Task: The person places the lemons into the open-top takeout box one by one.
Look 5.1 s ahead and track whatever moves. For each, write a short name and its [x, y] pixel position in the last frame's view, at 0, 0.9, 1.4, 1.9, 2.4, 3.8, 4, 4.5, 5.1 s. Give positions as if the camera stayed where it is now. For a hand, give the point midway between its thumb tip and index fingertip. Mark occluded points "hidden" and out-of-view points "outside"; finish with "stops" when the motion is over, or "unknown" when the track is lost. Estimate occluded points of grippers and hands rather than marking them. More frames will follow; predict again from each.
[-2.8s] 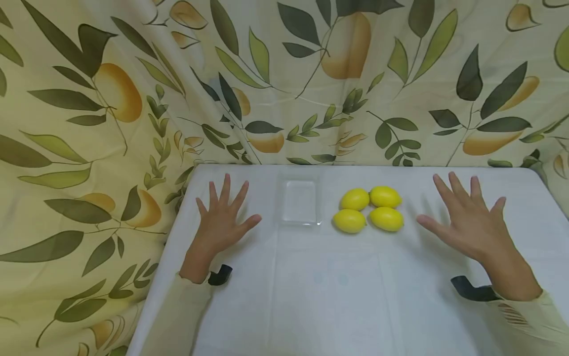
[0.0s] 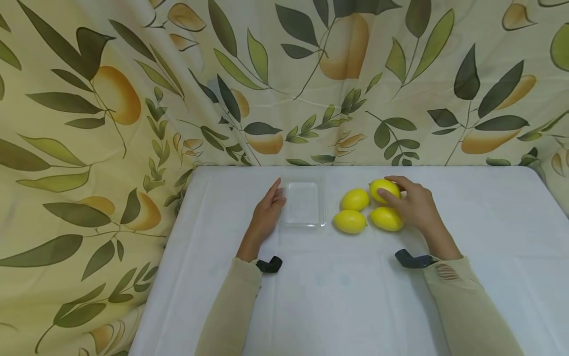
yellow lemon: [384, 191] [353, 181] [334, 181] [319, 179] [305, 181] [298, 187] [300, 188] [301, 194] [301, 194]
right hand: [391, 184] [361, 176] [341, 174] [326, 175] [310, 176] [305, 183] [309, 181] [334, 174] [378, 183]

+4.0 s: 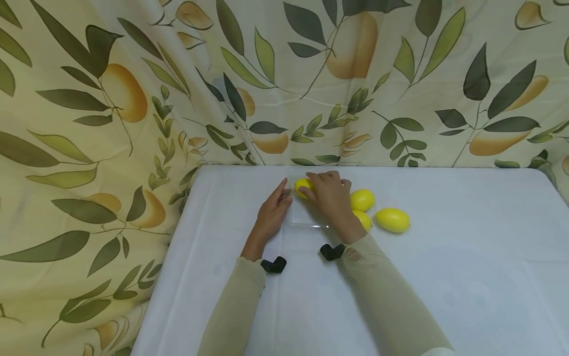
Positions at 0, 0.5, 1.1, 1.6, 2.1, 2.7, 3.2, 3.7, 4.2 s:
yellow lemon: [392, 221] [392, 221] [392, 221] [392, 221] [392, 221] [390, 217] [391, 218] [377, 203] [346, 186]
right hand: [314, 181] [339, 175] [384, 184] [404, 199] [402, 212] [397, 217] [398, 216] [385, 202] [353, 185]

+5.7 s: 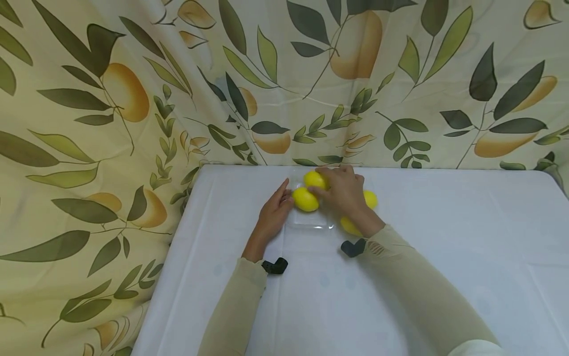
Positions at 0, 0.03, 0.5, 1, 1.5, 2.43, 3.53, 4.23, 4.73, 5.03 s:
yellow lemon: [369, 200] [369, 200] [369, 200] [369, 200] [369, 200] [362, 200] [357, 193] [332, 188] [324, 190] [321, 197]
right hand: [323, 179] [323, 179] [325, 179] [346, 173] [370, 189] [372, 195] [365, 188] [336, 184] [329, 190] [326, 195]

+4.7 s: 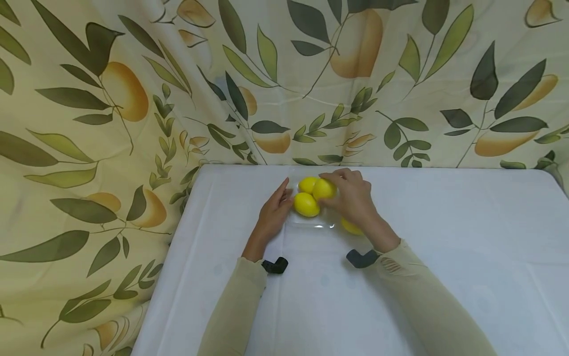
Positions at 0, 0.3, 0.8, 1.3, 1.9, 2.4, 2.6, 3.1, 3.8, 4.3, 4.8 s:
yellow lemon: [351, 226] [351, 226] [351, 226] [351, 226] [351, 226] [351, 226] [351, 226] [351, 226] [355, 223] [360, 219] [355, 211]
right hand: [329, 189] [326, 194] [327, 193] [329, 195] [334, 191] [358, 189] [366, 196] [374, 209] [369, 221] [371, 217] [364, 206]

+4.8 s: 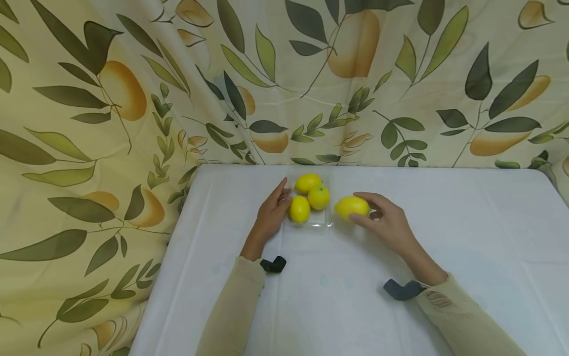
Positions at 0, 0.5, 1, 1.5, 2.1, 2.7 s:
yellow lemon: [352, 208] [336, 203] [322, 206] [318, 209] stops
right hand: [361, 205] [346, 200] [332, 205] [326, 205] stops

